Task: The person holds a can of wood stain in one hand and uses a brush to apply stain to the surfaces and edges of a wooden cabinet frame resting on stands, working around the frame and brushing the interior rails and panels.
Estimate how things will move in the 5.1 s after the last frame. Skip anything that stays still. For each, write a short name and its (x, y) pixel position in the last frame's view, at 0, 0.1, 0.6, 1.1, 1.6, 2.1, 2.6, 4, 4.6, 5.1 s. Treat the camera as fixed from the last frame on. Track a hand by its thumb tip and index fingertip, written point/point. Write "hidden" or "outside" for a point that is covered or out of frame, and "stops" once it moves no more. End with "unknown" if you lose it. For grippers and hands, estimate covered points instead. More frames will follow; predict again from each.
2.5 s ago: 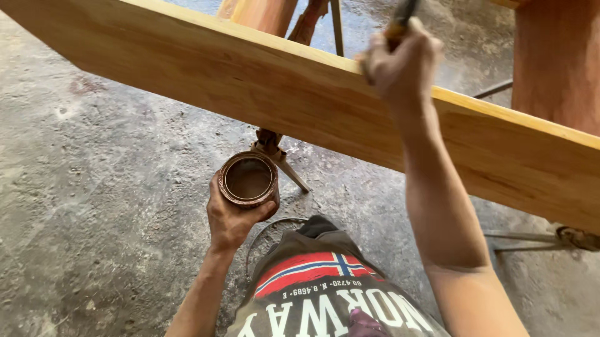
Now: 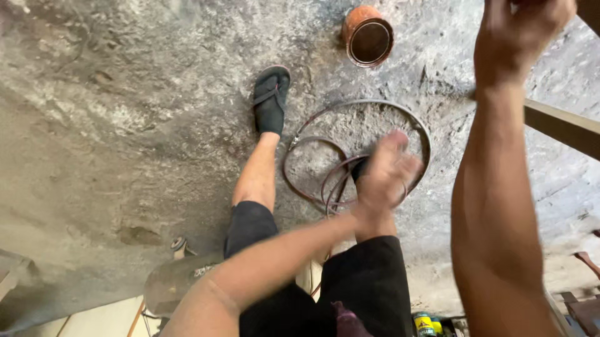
open can of wood stain: (367, 37) (367, 37) (368, 40) (368, 42) (368, 42) (368, 42) (368, 42) hidden (390, 82) hidden
yellow-handled paintbrush: hidden (493, 31) (430, 83) (430, 70) (429, 54) (397, 44) (305, 31) (412, 150) (435, 174) hidden
left hand: (411, 148)/(411, 130) (376, 108)/(348, 72) unknown

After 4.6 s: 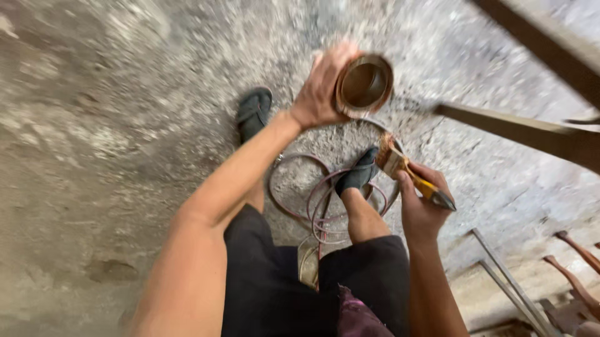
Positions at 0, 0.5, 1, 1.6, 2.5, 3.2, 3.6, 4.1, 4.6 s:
yellow-handled paintbrush: (410, 172) outside hidden hidden hidden outside hidden outside hidden
right hand: (403, 174)/(415, 168) outside unknown

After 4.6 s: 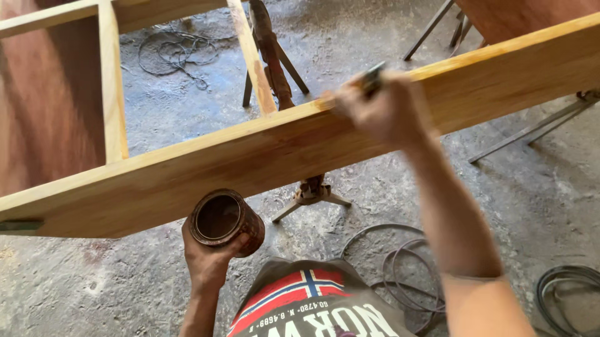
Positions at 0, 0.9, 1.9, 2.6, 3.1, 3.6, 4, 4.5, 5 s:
open can of wood stain: (226, 222) (182, 256) (135, 295) (87, 318) (36, 310) (15, 304) (22, 312) (18, 316) (31, 309)
yellow-handled paintbrush: (352, 89) (369, 77) (125, 155) (56, 175) (13, 191) outside (145, 199) (105, 234) (91, 244)
left hand: (246, 235)/(203, 209) (206, 265)/(159, 249) (162, 301)/(121, 285) (115, 315)/(63, 318) (62, 310)/(13, 308) (36, 316)/outside (38, 328)/(9, 296) (36, 330)/(5, 298) (49, 328)/(16, 293)
right hand: (356, 88)/(362, 98) (351, 76)/(348, 87) (127, 156)/(131, 168) (47, 184)/(61, 184) outside/(10, 192) outside (137, 196)/(140, 188) (105, 234)/(97, 232) (91, 242)/(81, 240)

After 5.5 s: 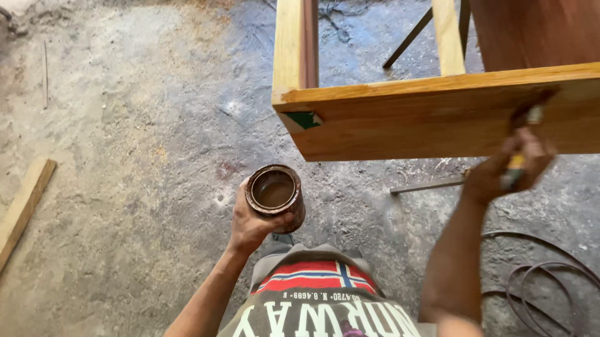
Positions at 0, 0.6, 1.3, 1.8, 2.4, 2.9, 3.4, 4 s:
open can of wood stain: (276, 195) (301, 195) (321, 187) (328, 186) (327, 182) (308, 177) (308, 179) (270, 165)
yellow-handled paintbrush: (523, 142) outside (574, 123) outside outside (464, 98) outside (475, 100)
left hand: (292, 215)/(263, 177) (313, 218)/(290, 175) (332, 210)/(312, 165) (338, 211)/(320, 167) (338, 206)/(317, 162) (323, 197)/(296, 159) (322, 199)/(295, 161) (284, 183)/(260, 151)
right hand: (504, 136)/(501, 133) (599, 127)/outside (580, 122)/(591, 118) outside outside (464, 95)/(465, 91) outside (456, 94)/(460, 90)

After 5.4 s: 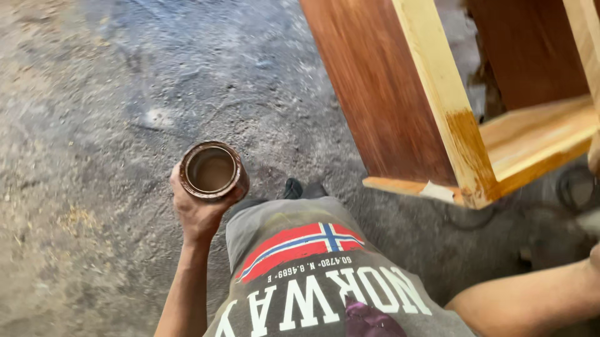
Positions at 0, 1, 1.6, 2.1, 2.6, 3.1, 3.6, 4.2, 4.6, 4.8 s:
open can of wood stain: (213, 172) (205, 123) (242, 156) (280, 185) (295, 182) (286, 182) (227, 159) (187, 85) (198, 55) (207, 21)
yellow-handled paintbrush: hidden (374, 243) (299, 212) (310, 221) (317, 222) (313, 226) (407, 175) (409, 155) (491, 229) (429, 55)
left hand: (240, 189)/(188, 158) (206, 152)/(200, 99) (237, 182)/(241, 133) (276, 202)/(279, 166) (290, 198)/(295, 166) (283, 201)/(286, 165) (225, 186)/(225, 135) (193, 118)/(182, 59) (201, 87)/(192, 23) (207, 54)/outside

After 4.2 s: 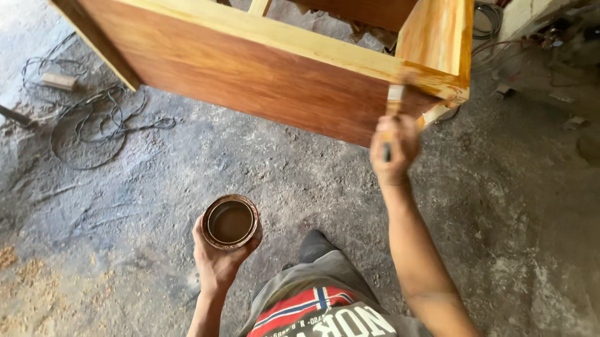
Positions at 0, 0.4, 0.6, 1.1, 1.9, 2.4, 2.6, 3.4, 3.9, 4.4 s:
open can of wood stain: (231, 222) (217, 199) (201, 176) (192, 123) (158, 104) (143, 96) (131, 88) (111, 90) (113, 98) (137, 88)
yellow-handled paintbrush: (393, 114) (484, 100) (349, 61) (304, 107) (147, 88) (187, 92) (200, 98) (192, 10) (404, 78) (334, 43)
left hand: (255, 237)/(211, 212) (239, 214)/(194, 186) (221, 193)/(179, 163) (210, 148)/(174, 107) (167, 132)/(135, 82) (153, 126)/(122, 76) (142, 114)/(115, 69) (125, 114)/(99, 72) (125, 122)/(99, 81) (149, 111)/(123, 68)
right hand: (386, 125)/(388, 121) (465, 103)/(466, 100) (339, 74)/(340, 68) (300, 111)/(303, 104) (142, 91)/(144, 83) (187, 85)/(193, 89) (206, 87)/(207, 92) (190, 1)/(197, 10) (406, 57)/(409, 61) (329, 42)/(333, 42)

